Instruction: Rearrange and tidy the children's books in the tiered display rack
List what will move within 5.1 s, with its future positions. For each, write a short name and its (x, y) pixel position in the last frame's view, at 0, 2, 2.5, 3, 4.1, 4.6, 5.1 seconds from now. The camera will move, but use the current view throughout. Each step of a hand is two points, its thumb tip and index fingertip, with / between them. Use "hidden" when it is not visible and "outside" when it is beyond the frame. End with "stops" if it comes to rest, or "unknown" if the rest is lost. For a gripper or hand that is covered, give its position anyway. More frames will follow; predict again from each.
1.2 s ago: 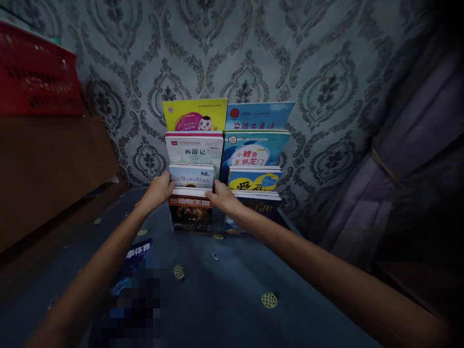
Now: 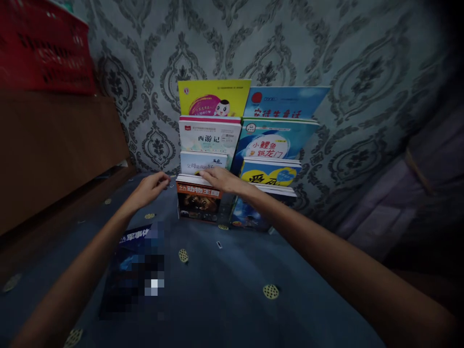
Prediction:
dark blue military and sports book: (133, 269) (131, 270) (153, 270) (205, 272) (271, 221) (274, 204) (268, 210)
left hand: (170, 181)/(171, 182) (137, 250)/(133, 230) (148, 248)/(138, 243) (187, 225)/(183, 224) (240, 227)/(237, 219) unknown
right hand: (198, 175)/(198, 181) (209, 234)/(198, 229) (173, 283)/(179, 248) (224, 272)/(220, 271) (288, 236)/(275, 227) (294, 212)/(281, 202) (287, 214)/(277, 207)

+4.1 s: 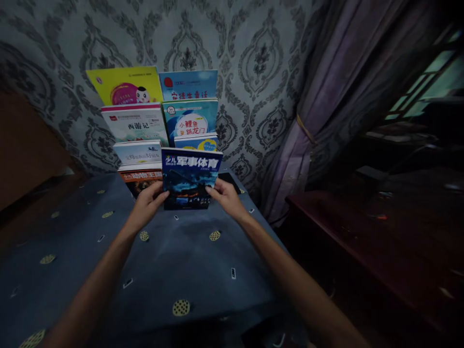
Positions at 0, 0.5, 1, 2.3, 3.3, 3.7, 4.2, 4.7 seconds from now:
dark blue military and sports book: (190, 179) (196, 167) (199, 174) (198, 175) (202, 114) (195, 129) (197, 135) (195, 144)
right hand: (204, 186)/(200, 184) (211, 170)/(207, 166) (212, 174)/(210, 172) (212, 178)/(212, 178) (219, 128)/(220, 123) (208, 136)/(211, 134) (208, 146)/(212, 147) (207, 149)/(215, 156)

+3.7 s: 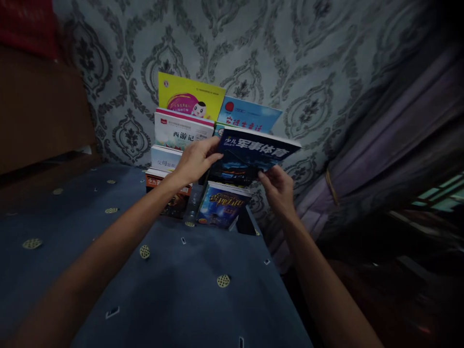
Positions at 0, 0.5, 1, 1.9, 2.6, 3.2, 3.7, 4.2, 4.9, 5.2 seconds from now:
dark blue military and sports book: (245, 159) (242, 166) (236, 173) (232, 176) (230, 176) (232, 175) (234, 173) (289, 132) (332, 148) (292, 155)
left hand: (221, 155)/(220, 155) (215, 166)/(211, 167) (210, 174)/(207, 175) (205, 175)/(218, 163) (209, 181)/(212, 163) (210, 179)/(213, 166) (214, 165)/(215, 166) (268, 71)/(267, 82) (222, 170)/(227, 164) (222, 170)/(228, 164)
right hand: (257, 172)/(257, 170) (249, 179)/(250, 181) (247, 183)/(249, 191) (248, 182)/(251, 181) (252, 183)/(244, 185) (252, 183)/(247, 181) (255, 180)/(258, 178) (335, 123)/(327, 113) (382, 149)/(374, 149) (330, 151)/(321, 147)

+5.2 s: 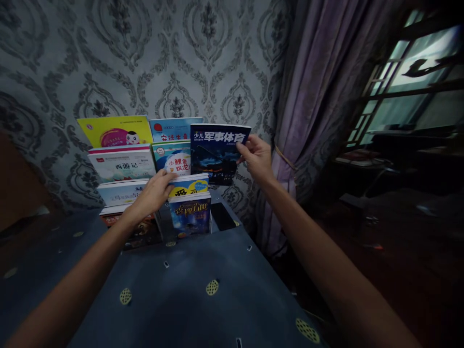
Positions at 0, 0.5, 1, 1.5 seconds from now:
dark blue military and sports book: (217, 154) (186, 160) (183, 165) (184, 171)
left hand: (172, 185)/(178, 177) (168, 173)/(165, 159) unknown
right hand: (236, 143)/(235, 140) (201, 154)/(203, 155) (198, 163)/(201, 165) (199, 167)/(203, 176)

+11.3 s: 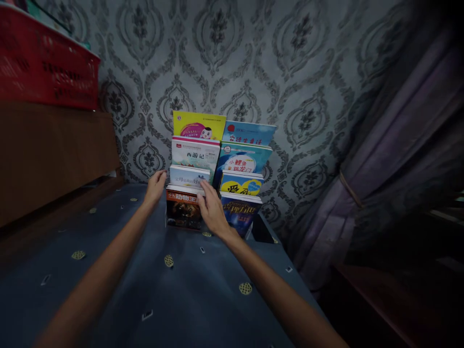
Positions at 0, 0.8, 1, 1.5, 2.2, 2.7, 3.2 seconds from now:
light blue book with a cartoon child: (188, 179) (190, 177) (189, 176) (190, 178) (189, 177) (178, 173) (178, 173)
left hand: (165, 172)/(168, 171) (172, 170)/(174, 172) (174, 169)/(173, 171) (174, 170)/(173, 172) (172, 165)/(168, 166) (215, 167)/(220, 163) (219, 166)/(220, 159)
right hand: (198, 194)/(196, 180) (200, 189)/(199, 180) (199, 189)/(199, 180) (199, 189)/(198, 181) (201, 191)/(196, 186) (206, 200)/(197, 196) (223, 212)/(213, 208)

